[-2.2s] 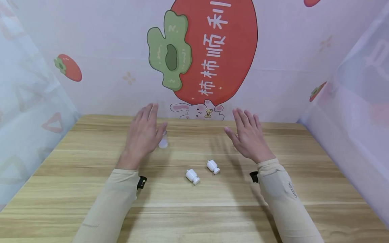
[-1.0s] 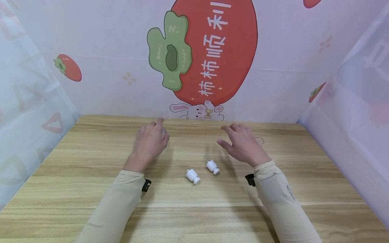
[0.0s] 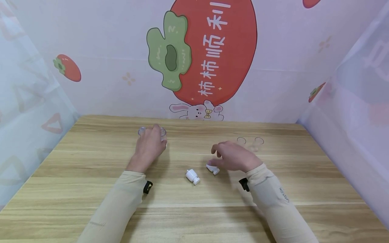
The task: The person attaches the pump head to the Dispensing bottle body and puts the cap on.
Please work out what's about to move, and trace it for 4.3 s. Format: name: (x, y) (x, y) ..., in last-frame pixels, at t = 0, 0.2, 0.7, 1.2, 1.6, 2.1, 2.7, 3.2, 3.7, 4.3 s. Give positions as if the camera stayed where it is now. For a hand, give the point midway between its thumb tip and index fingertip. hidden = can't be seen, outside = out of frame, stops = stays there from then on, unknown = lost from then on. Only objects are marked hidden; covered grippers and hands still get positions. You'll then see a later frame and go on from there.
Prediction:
clear dispensing bottle body: (163, 134) (163, 134) (163, 133) (168, 129) (172, 126) (179, 126) (184, 127) (186, 128) (186, 128) (188, 132)
white pump head: (213, 168) (213, 168) (212, 167) (212, 167) (212, 166) (212, 163) (213, 155) (213, 146) (215, 142) (215, 137)
left hand: (158, 138) (158, 139) (160, 135) (165, 129) (170, 125) (177, 125) (183, 127) (185, 127) (186, 128) (186, 132)
right hand: (208, 160) (207, 164) (208, 169) (208, 170) (208, 170) (207, 168) (208, 157) (207, 149) (208, 145) (209, 139)

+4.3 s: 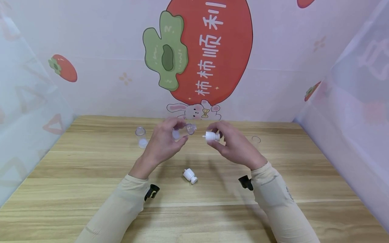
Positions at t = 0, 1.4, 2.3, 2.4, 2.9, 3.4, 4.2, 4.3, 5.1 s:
clear dispensing bottle body: (184, 132) (189, 138) stops
left hand: (183, 131) (188, 141) (190, 141) (190, 141) (191, 141) (191, 142) (191, 142) (191, 141) (191, 138)

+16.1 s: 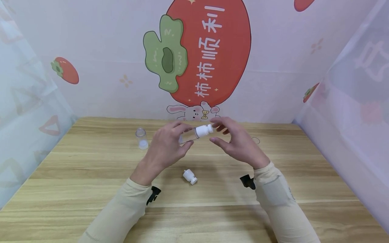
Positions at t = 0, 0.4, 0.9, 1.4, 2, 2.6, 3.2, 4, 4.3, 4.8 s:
clear plastic cap: hidden hidden hidden (236, 145) (236, 145) (235, 144) (235, 144) (234, 141) (234, 138) (233, 134)
right hand: (208, 131) (217, 127) (228, 130) (231, 136) (230, 140) (231, 143) (229, 144) (232, 139) (232, 137) (230, 134)

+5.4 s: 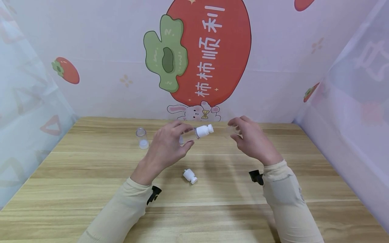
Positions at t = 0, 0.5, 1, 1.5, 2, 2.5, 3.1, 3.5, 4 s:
clear plastic cap: (231, 132) (230, 130) (227, 128) (226, 127) (224, 126) (221, 128) (218, 130) (214, 131) (212, 133)
right hand: (228, 131) (227, 131) (226, 129) (226, 126) (224, 127) (220, 129) (216, 130) (213, 132) (211, 134)

